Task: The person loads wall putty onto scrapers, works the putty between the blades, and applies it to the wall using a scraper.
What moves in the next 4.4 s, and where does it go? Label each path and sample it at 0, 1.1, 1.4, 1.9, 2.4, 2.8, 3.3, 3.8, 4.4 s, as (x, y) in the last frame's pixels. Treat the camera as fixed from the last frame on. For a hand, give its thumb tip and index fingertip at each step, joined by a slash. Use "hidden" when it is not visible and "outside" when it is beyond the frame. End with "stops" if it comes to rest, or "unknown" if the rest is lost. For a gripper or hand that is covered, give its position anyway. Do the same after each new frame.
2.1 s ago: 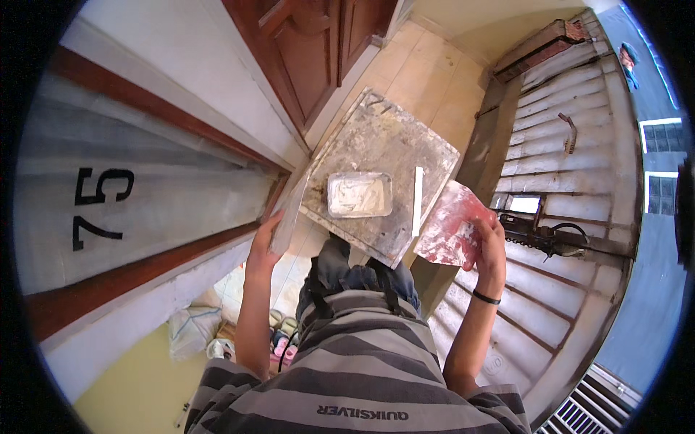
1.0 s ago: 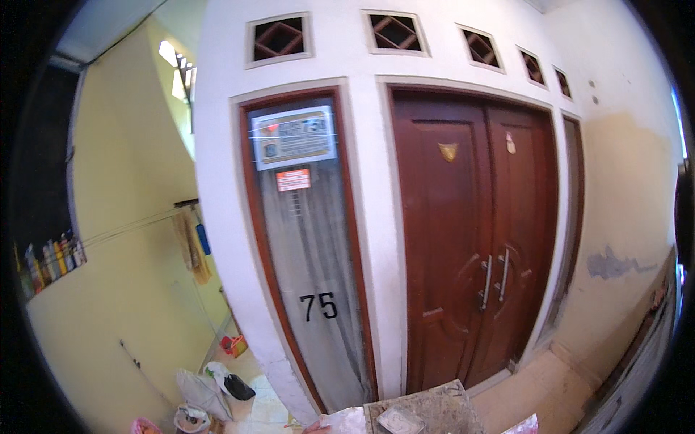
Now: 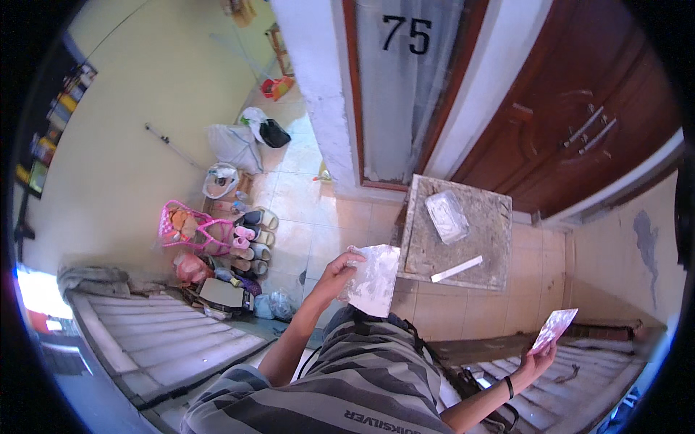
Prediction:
red plastic scraper: (553, 331) (550, 369) (547, 371) (541, 380) (534, 371) (564, 328) (611, 314) (623, 316) (634, 303)
gray metal scraper: (371, 279) (392, 252) (399, 257) (414, 257) (407, 248) (407, 237) (472, 242) (562, 239) (615, 227)
clear plastic tub of putty: (446, 217) (446, 217) (446, 217) (446, 217) (447, 220) (449, 216) (516, 210) (590, 227) (631, 226)
left hand: (356, 270)/(364, 259) (398, 224)/(397, 234) (412, 225)/(407, 236) (429, 230)/(421, 235) (431, 227)/(427, 233) (428, 220)/(426, 227) (491, 216)/(486, 217) (574, 226)/(569, 226) (622, 224)/(616, 224)
right hand: (556, 340)/(553, 333) (548, 377)/(547, 372) (546, 379)/(546, 372) (538, 389)/(538, 381) (538, 383)/(540, 374) (570, 339)/(570, 332) (615, 323)/(615, 318) (626, 324)/(626, 319) (638, 309)/(636, 306)

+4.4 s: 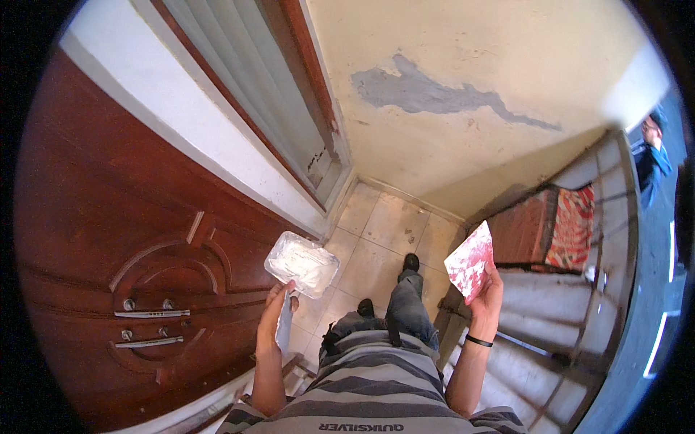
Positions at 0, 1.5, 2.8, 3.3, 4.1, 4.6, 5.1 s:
red plastic scraper: (470, 261) (435, 179) (343, 181) (332, 201) (251, 404) (253, 420) outside
gray metal scraper: (285, 322) (301, 304) hidden (272, 402) outside outside outside
clear plastic tub of putty: (302, 264) (298, 235) hidden (214, 374) outside outside outside
left hand: (292, 283)/(292, 287) (296, 260)/(300, 268) (231, 258)/(238, 256) (235, 388)/(244, 384) outside outside outside
right hand: (487, 263)/(481, 251) (450, 168)/(442, 165) (365, 165)/(355, 164) (331, 175)/(325, 184) (235, 412)/(232, 406) (247, 428)/(244, 425) outside

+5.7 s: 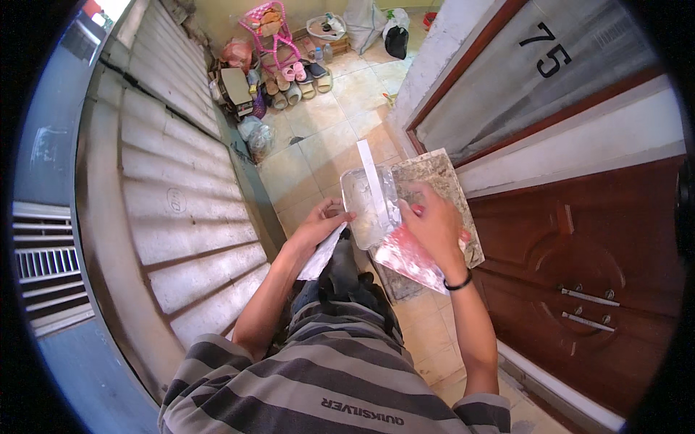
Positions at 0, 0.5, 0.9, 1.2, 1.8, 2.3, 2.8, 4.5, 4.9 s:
red plastic scraper: (413, 258) (431, 267) (402, 314) (406, 304) (407, 307) (436, 375) (447, 392) (380, 330) (384, 349)
gray metal scraper: (323, 253) (314, 195) (292, 140) (318, 128) (412, 244) (421, 268) (457, 222) (396, 163) (415, 209)
clear plastic tub of putty: (370, 206) (369, 163) (352, 124) (381, 122) (461, 218) (463, 240) (478, 228) (433, 194) (454, 236)
flat white stick: (372, 183) (378, 131) (370, 104) (404, 115) (490, 222) (492, 234) (503, 220) (456, 193) (480, 243)
paint-stained wooden stool: (418, 222) (418, 222) (404, 233) (407, 229) (409, 232) (424, 286) (432, 337) (444, 326) (446, 344)
left hand: (355, 215)/(351, 206) (353, 165)/(350, 160) (334, 120)/(329, 118) (356, 114)/(357, 116) (467, 220)/(457, 213) (458, 242)/(450, 233) (479, 223)/(472, 210) (426, 178)/(429, 181) (446, 224)/(450, 225)
right hand: (406, 205)/(415, 192) (443, 231)/(452, 226) (425, 288)/(424, 296) (425, 282)/(420, 290) (429, 280)/(415, 289) (452, 342)/(447, 337) (465, 373)/(464, 378) (403, 323)/(426, 336) (402, 337)/(426, 351)

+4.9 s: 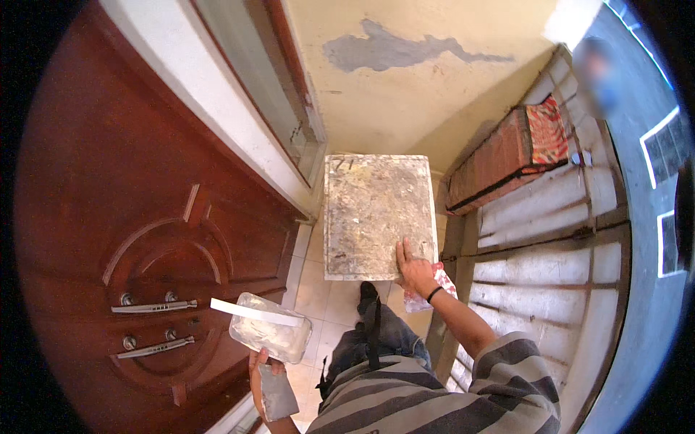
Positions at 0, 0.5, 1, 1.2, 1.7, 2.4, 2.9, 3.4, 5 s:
red plastic scraper: (428, 289) (428, 279) (424, 289) (414, 285) (401, 268) (375, 284) (359, 276) (345, 290) (407, 305)
gray metal scraper: (277, 393) (302, 410) (336, 388) (357, 394) (356, 429) outside outside outside outside
clear plastic tub of putty: (269, 327) (290, 351) (318, 318) (327, 325) (295, 413) outside outside outside outside
flat white stick: (255, 312) (277, 340) (306, 306) (302, 319) (271, 397) outside outside outside outside
paint-stained wooden stool: (380, 217) (382, 216) (379, 216) (355, 227) (348, 250) (325, 274) (318, 261) (304, 275) (302, 290)
left hand: (264, 351)/(261, 337) (284, 371)/(283, 361) (312, 346)/(309, 337) (328, 359)/(326, 358) outside/(284, 425) outside outside outside outside
right hand: (403, 277)/(402, 244) (398, 277)/(400, 239) (397, 273)/(392, 246) (386, 285)/(383, 268) (354, 296)/(361, 278) (354, 290)/(363, 280) (339, 279)/(348, 275) (333, 289)/(340, 280) (420, 287)/(411, 296)

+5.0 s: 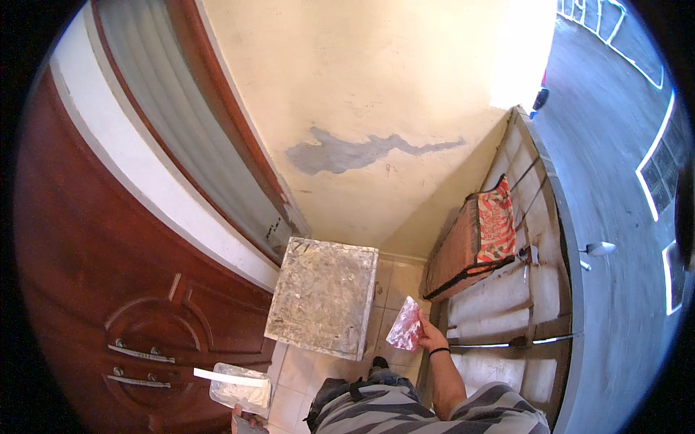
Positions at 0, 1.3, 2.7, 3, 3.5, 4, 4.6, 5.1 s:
red plastic scraper: (406, 325) (445, 214) (304, 247) (311, 256) (309, 257) (311, 263) (306, 238) (230, 189)
gray metal scraper: (250, 427) (258, 240) (269, 302) (279, 310) (279, 309) (278, 309) (263, 297) (222, 221)
clear plastic tub of putty: (240, 388) (278, 197) (294, 256) (291, 261) stops
flat white stick: (229, 378) (288, 183) (309, 229) stops
left hand: (238, 406)/(250, 402) (268, 202)/(270, 207) (282, 278)/(284, 275) (286, 283)/(285, 285) (285, 281)/(284, 285) (282, 280)/(284, 284) (250, 285)/(259, 289) (206, 220)/(212, 215)
right hand: (421, 311)/(412, 318) (463, 197)/(462, 192) (297, 242)/(298, 238) (295, 254)/(300, 250) (300, 253)/(301, 248) (302, 255)/(304, 256) (301, 226)/(301, 230) (235, 169)/(234, 169)

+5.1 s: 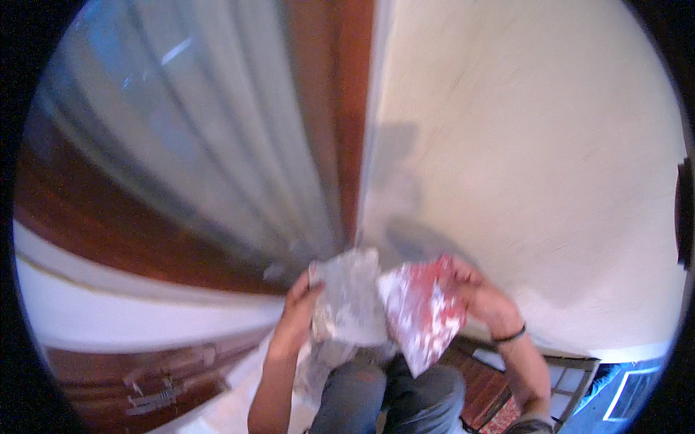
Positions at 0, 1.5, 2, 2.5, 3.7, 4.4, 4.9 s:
red plastic scraper: (424, 310) (515, 164) (528, 117) (549, 135) (471, 151) (481, 57) (503, 109)
gray metal scraper: (350, 297) (344, 295) (364, 282) (342, 290) (329, 303) (325, 305) (325, 310)
left hand: (323, 286)/(327, 271) (314, 280)/(323, 269) (333, 260)/(344, 249) (314, 271)/(321, 262) (295, 287)/(302, 272) (290, 290)/(298, 273) (290, 292)/(299, 277)
right hand: (442, 282)/(431, 269) (465, 195)/(465, 158) (467, 160)/(458, 100) (504, 212)/(482, 157) (503, 154)/(496, 130) (527, 57)/(523, 42) (474, 163)/(434, 113)

